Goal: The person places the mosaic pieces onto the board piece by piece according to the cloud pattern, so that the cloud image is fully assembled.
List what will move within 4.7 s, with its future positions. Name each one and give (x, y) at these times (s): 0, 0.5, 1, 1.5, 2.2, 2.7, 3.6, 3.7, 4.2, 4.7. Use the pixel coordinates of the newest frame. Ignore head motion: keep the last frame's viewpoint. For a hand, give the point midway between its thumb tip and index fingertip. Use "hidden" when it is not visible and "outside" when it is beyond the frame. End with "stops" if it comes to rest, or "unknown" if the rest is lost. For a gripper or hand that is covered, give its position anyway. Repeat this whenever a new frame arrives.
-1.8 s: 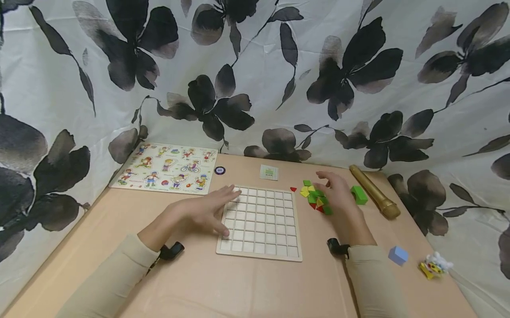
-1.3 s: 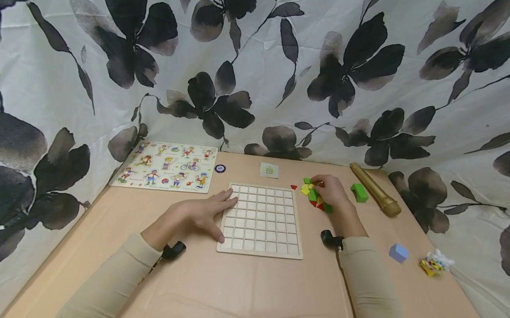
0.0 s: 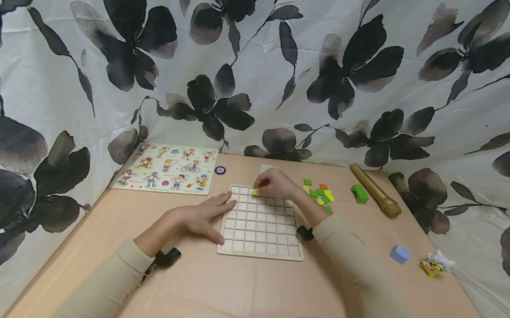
orange square mosaic tile: (324, 186) (324, 186) (324, 186) (324, 186) (324, 185) (326, 182) (269, 190) (265, 194) (262, 199) (262, 199)
right hand: (255, 191) (252, 199) (252, 199) (291, 172) (321, 183) (322, 184) (269, 191) (265, 195) (262, 202) (277, 179)

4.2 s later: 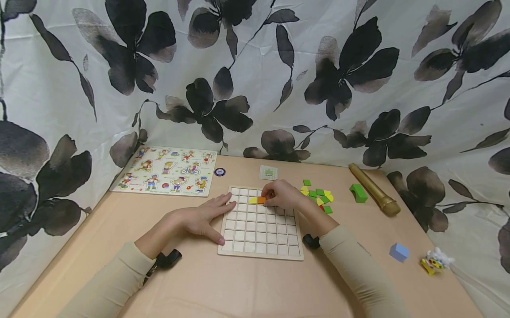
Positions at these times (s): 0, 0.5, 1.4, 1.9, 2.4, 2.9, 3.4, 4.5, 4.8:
yellow mosaic tile: (328, 193) (327, 192) (326, 191) (327, 190) (321, 177) (291, 182) (270, 199) stops
right hand: (261, 203) (276, 179) (324, 190) (325, 193) (318, 179) (287, 183) (268, 198) (284, 186) (316, 182)

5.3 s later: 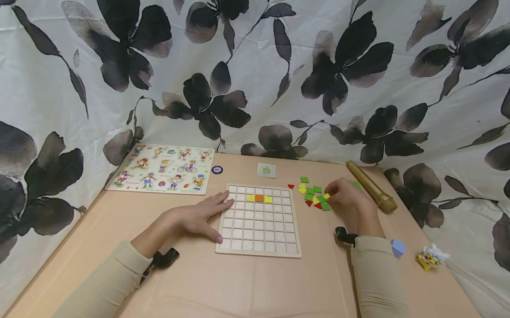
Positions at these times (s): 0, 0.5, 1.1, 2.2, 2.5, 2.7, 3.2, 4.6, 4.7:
yellow mosaic tile: (327, 196) (322, 185) (255, 192) (241, 205) stops
green square mosaic tile: (304, 179) (304, 179) (304, 179) (304, 179) (304, 179) (304, 179) (304, 179) (301, 168) (296, 168)
right hand: (326, 198) (320, 186) (255, 194) (240, 203) (256, 187) (278, 176) (300, 171) (300, 167) (295, 168)

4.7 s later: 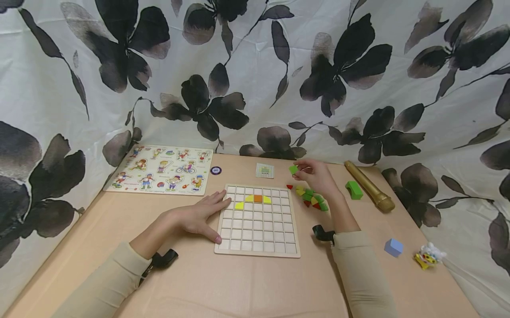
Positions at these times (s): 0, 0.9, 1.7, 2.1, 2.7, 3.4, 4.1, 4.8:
green square mosaic tile: (294, 170) (251, 203) stops
green square mosaic tile: (316, 190) (316, 190) (316, 190) (316, 189) (316, 187) (318, 186) (285, 173) (259, 206)
right hand: (293, 169) (249, 205) (261, 188) (298, 171) (313, 185) (316, 183) (283, 176) (257, 208)

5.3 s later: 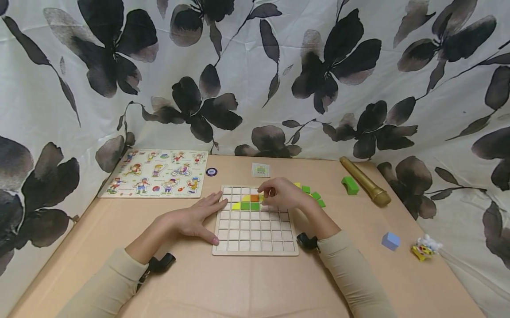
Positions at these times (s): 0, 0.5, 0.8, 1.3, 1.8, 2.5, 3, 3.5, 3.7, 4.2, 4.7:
green square mosaic tile: (306, 189) (306, 189) (306, 189) (305, 188) (307, 187) (285, 178) (269, 194) (263, 205) stops
right hand: (259, 199) (291, 173) (303, 177) (304, 187) (306, 185) (285, 178) (269, 196) (264, 208) (264, 207) (282, 177) (294, 183)

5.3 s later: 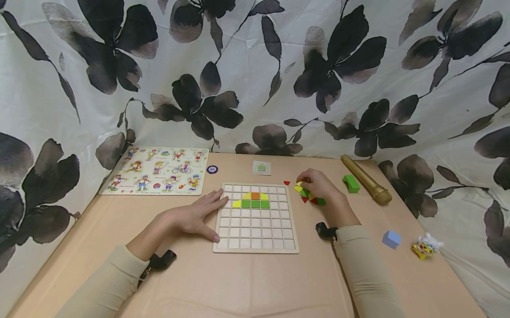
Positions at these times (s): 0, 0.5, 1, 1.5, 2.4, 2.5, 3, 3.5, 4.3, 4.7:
yellow mosaic tile: (300, 183) (297, 177) (275, 195) (272, 205) (273, 206) (273, 206) (273, 206) (273, 206) (273, 206) hidden
yellow mosaic tile: (298, 188) (298, 188) (298, 188) (298, 188) (298, 188) (298, 188) (298, 188) (297, 189) (263, 182) (241, 203)
right hand: (298, 183) (295, 178) (273, 195) (271, 208) (296, 175) (300, 175) (301, 185) (295, 189) (260, 183) (239, 206)

